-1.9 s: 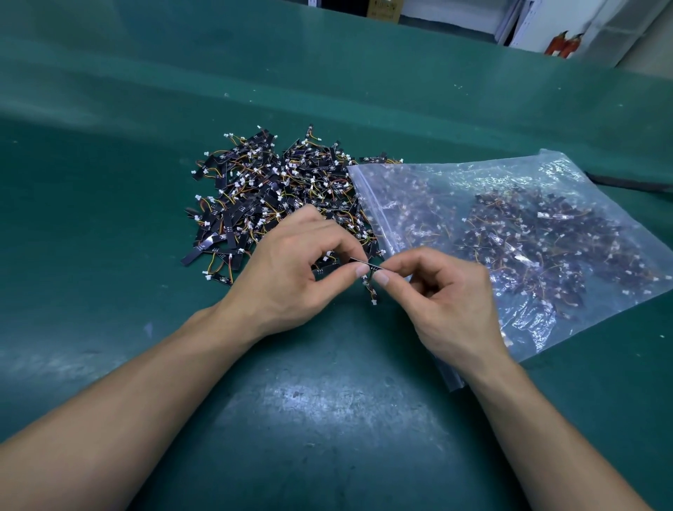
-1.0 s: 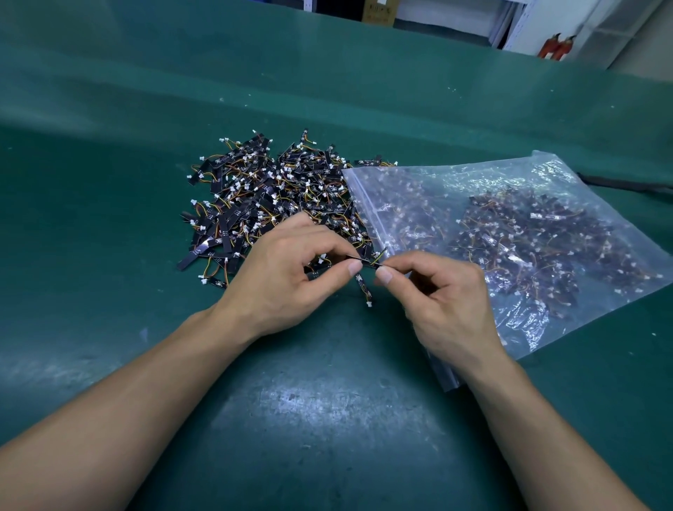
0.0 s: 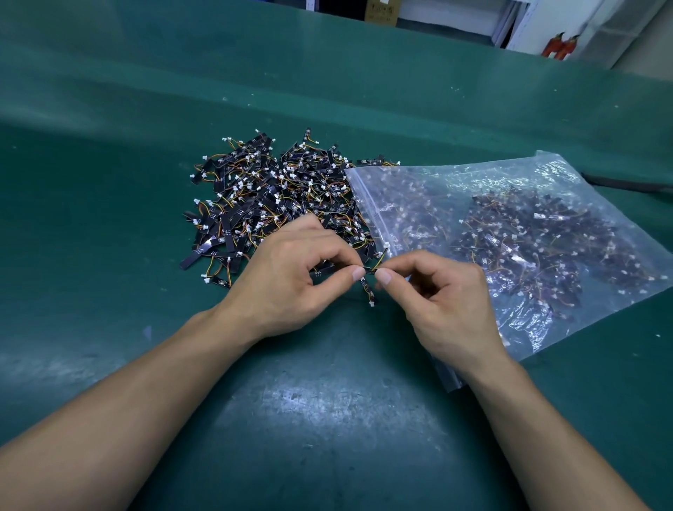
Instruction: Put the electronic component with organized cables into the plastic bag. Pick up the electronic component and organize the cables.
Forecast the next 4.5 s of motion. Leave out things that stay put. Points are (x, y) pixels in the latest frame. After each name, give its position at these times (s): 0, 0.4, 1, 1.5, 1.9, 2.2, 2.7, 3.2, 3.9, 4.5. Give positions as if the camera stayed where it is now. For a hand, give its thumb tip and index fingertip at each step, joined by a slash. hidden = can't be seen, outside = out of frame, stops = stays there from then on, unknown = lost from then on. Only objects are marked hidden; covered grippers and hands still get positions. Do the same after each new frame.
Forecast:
clear plastic zip bag of components: (503, 249) (503, 249) (512, 249) (528, 252) (536, 247) (522, 250) (494, 245) stops
small black component with orange wires: (371, 269) (370, 270) (366, 261) (409, 273) hidden hidden hidden hidden hidden hidden
small black component with orange wires: (365, 284) (365, 284) (365, 284) (365, 284) (365, 284) (365, 284) (362, 282) (365, 278) (371, 269) (369, 272)
left hand: (357, 265)/(354, 270) (358, 267)/(355, 272) (354, 261)/(348, 266) (405, 263)/(398, 263) (448, 236)/(444, 238) (407, 252)/(386, 253) (351, 265)/(342, 269) (354, 271)/(362, 254) (355, 265)/(347, 265) (365, 285)/(356, 266)
right hand: (377, 272)/(377, 276) (378, 271)/(377, 275) (420, 267)/(417, 243) (455, 243)/(460, 224) (467, 236)/(476, 218) (433, 250)/(437, 234) (364, 297)/(369, 298) (380, 288)/(378, 291) (380, 275)/(380, 260) (375, 276)/(368, 276)

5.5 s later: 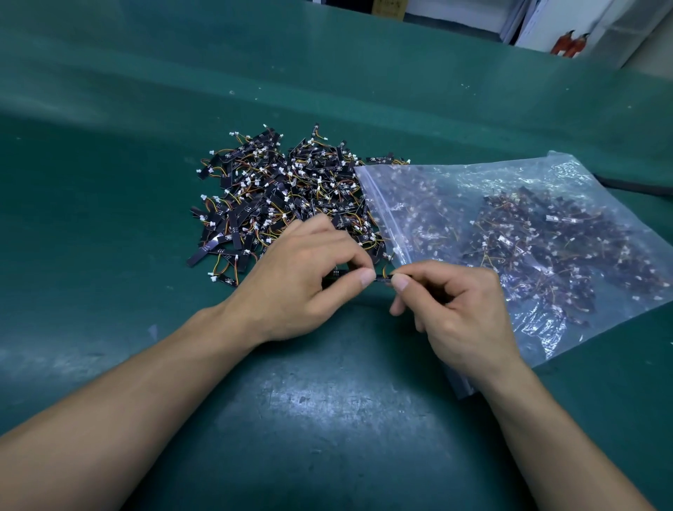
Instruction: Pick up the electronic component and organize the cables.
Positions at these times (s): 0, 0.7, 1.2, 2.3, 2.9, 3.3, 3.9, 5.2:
right hand: (396, 275)/(389, 291) (394, 277)/(385, 276) (391, 275)/(385, 278) stops

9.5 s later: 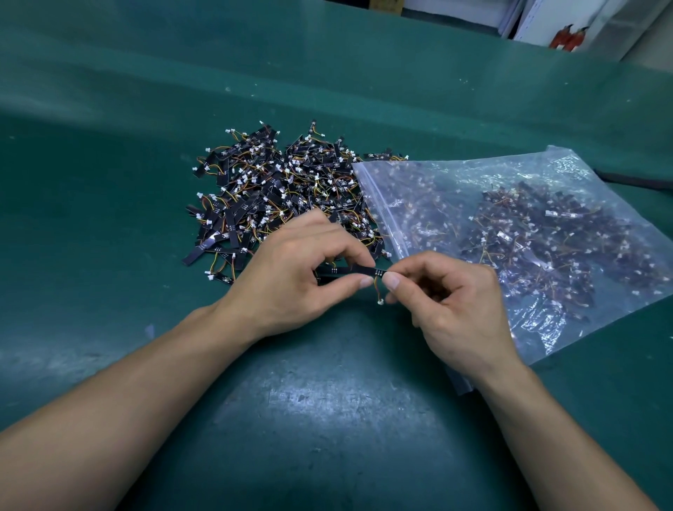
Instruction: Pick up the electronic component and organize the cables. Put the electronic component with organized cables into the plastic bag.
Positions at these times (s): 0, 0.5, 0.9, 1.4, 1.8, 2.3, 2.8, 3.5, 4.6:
clear plastic zip bag of components: (511, 244) (511, 244) (511, 244) (511, 244) (511, 244) (545, 253) (561, 252) (514, 247) (515, 245)
small black component with orange wires: (375, 273) (378, 272) (378, 271) (377, 271) (375, 274) (422, 274) hidden hidden hidden
small black component with orange wires: hidden hidden hidden hidden hidden hidden (324, 278) (336, 276) (365, 282)
left hand: (367, 276)/(362, 266) (368, 271)/(360, 271) (364, 266)/(358, 269) (363, 269)/(357, 271) (363, 272)/(348, 274) (404, 268)/(397, 268) (452, 248)/(432, 261) (341, 282)/(338, 272) (360, 269)/(349, 270)
right hand: (387, 275)/(386, 283) (387, 276)/(386, 279) (384, 280)/(384, 272) (385, 276)/(382, 274) (412, 282)/(415, 252) (447, 253)/(447, 238) (476, 237)/(486, 222) (406, 273)/(408, 270) (376, 283)/(374, 284)

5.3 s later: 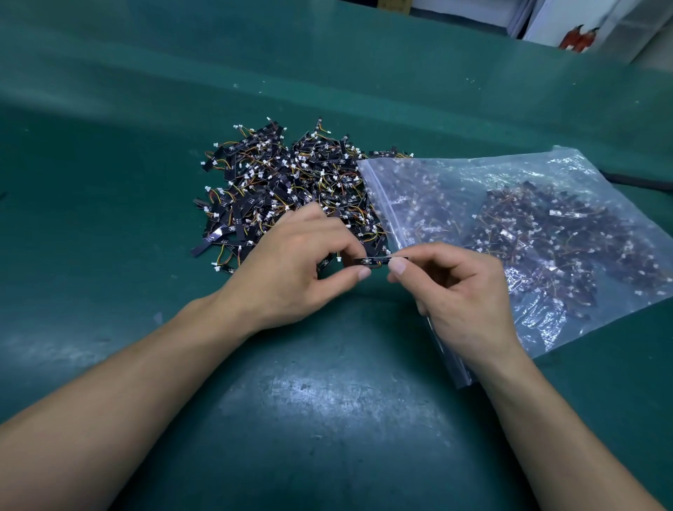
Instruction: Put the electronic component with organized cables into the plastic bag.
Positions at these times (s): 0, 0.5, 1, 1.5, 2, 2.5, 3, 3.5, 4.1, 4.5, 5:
left hand: (366, 268)/(355, 261) (375, 275)/(368, 280) (368, 261)/(362, 257) (368, 263)/(360, 261) (370, 264)/(362, 260) (368, 262)/(361, 262) (366, 261)/(358, 264) stops
right hand: (396, 260)/(392, 260) (397, 257)/(394, 255) (391, 271)/(388, 272) (390, 265)/(390, 265) (391, 268)/(390, 268) (389, 269)/(386, 268) (385, 275)/(384, 266) (387, 273)/(384, 268) (390, 268)/(388, 273) (390, 269)/(387, 272) (390, 270)/(384, 268)

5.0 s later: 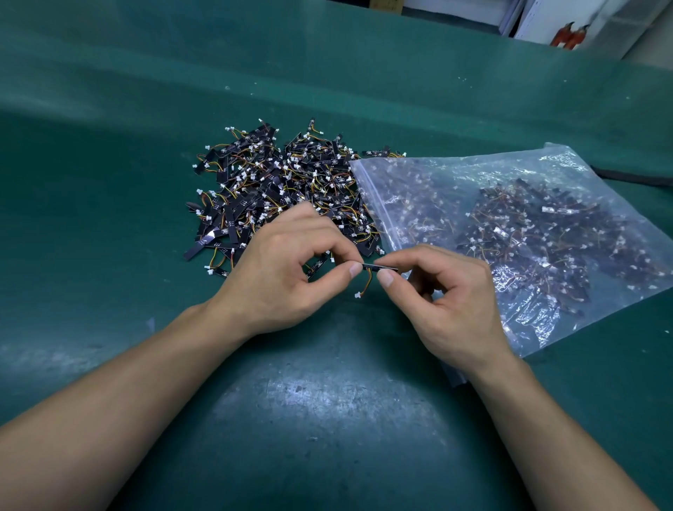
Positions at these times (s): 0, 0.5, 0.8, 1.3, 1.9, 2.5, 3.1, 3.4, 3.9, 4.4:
right hand: (382, 270)/(377, 268) (382, 270)/(378, 269) (381, 268)/(378, 272) (382, 269)/(378, 267) (383, 268)/(378, 269) (375, 271)/(376, 271) (375, 272)/(377, 272) (376, 271)/(380, 276) (379, 272)/(383, 277) (392, 284)/(404, 258)

